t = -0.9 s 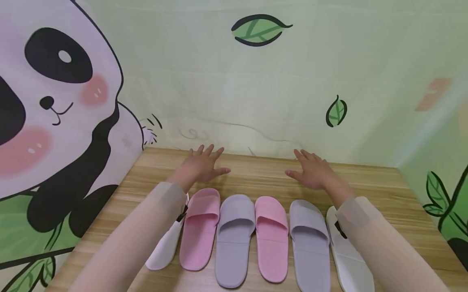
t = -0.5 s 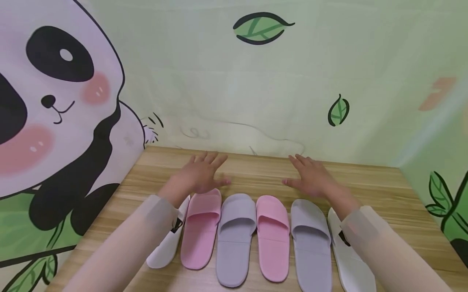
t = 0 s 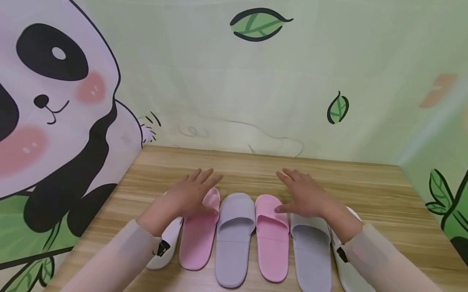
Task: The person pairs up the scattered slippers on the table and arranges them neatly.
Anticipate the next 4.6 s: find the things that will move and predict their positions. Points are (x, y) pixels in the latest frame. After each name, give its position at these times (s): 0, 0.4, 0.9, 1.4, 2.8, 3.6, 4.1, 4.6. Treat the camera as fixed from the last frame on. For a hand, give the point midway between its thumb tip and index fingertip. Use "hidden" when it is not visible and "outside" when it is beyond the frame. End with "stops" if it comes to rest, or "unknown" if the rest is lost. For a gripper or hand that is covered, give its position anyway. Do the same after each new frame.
pink slipper: (200, 229) (200, 229) (200, 229) (199, 229) (203, 213) (208, 199) (211, 193) (213, 188)
pink slipper: (272, 237) (272, 237) (272, 237) (272, 238) (271, 222) (270, 210) (270, 204) (270, 197)
left hand: (218, 189) (214, 209) (206, 230) (205, 231) (208, 214) (213, 200) (216, 193) (217, 187)
right hand: (271, 187) (265, 205) (260, 227) (260, 239) (258, 221) (258, 210) (258, 204) (258, 196)

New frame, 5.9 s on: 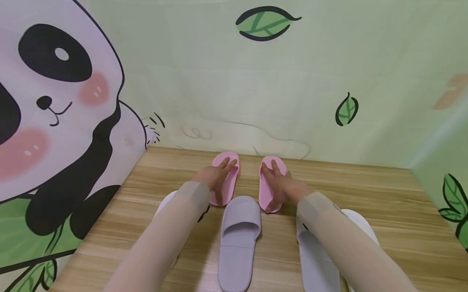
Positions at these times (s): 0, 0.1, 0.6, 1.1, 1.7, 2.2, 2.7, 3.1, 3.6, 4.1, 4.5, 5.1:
pink slipper: (224, 179) (224, 179) (226, 177) (227, 179) (230, 182) (232, 183) (236, 182) stops
left hand: (227, 179) (227, 179) (230, 178) (231, 179) (233, 182) (237, 182) (240, 181) (239, 180) (240, 180) (240, 180) (240, 179) (246, 170)

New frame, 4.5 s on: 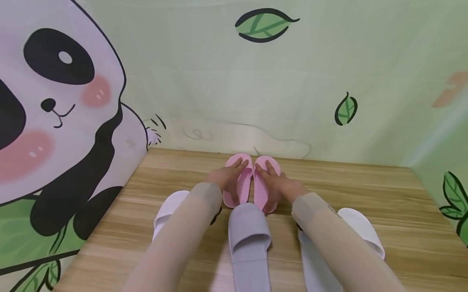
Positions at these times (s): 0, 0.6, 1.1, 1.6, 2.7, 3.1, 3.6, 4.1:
gray slipper: (249, 251) (249, 251) (249, 251) (249, 251) (251, 252) (255, 252) (274, 243) (280, 232)
gray slipper: (316, 259) (316, 259) (316, 259) (316, 259) (320, 250) (321, 250) (322, 247) (323, 241)
left hand: (241, 179) (247, 170) (252, 173) (259, 190) (253, 224) (258, 221) (274, 212) (284, 203)
right hand: (255, 184) (258, 181) (267, 181) (277, 193) (302, 217) (302, 215) (303, 211) (305, 207)

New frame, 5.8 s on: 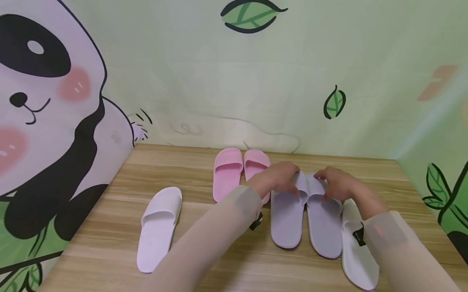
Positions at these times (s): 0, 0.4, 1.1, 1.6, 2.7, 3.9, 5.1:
gray slipper: (289, 208) (289, 205) (288, 204) (287, 205) (289, 193) (287, 185) (287, 184)
gray slipper: (324, 214) (326, 211) (326, 211) (325, 211) (324, 198) (322, 188) (322, 187)
left hand: (291, 180) (294, 179) (295, 192) (291, 210) (292, 195) (291, 186) (290, 186)
right hand: (309, 185) (309, 183) (307, 201) (308, 213) (308, 198) (305, 188) (305, 188)

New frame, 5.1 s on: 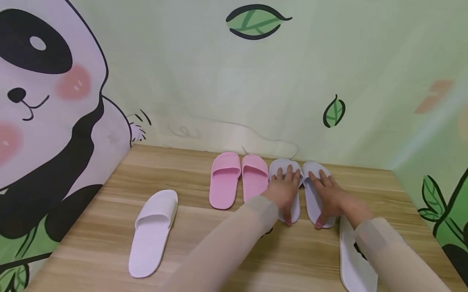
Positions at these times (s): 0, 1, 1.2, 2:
left hand: (288, 192) (285, 195) (278, 197) (220, 204)
right hand: (303, 195) (303, 191) (306, 193) (326, 212)

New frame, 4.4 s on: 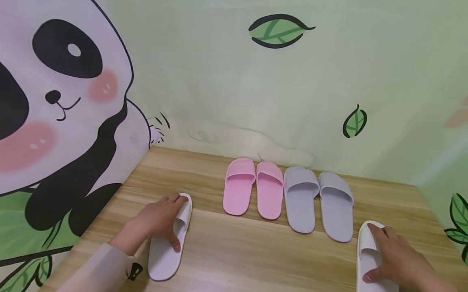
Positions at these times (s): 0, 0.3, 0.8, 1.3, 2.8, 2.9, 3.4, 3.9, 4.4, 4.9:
white slipper: hidden (173, 237) (182, 242) (193, 244) (226, 256) (227, 256) (235, 260) (241, 266) (243, 270) (245, 271)
white slipper: hidden (378, 266) (372, 267) (365, 268) (335, 270) (333, 270) (321, 271) (306, 274) (297, 278) (294, 279)

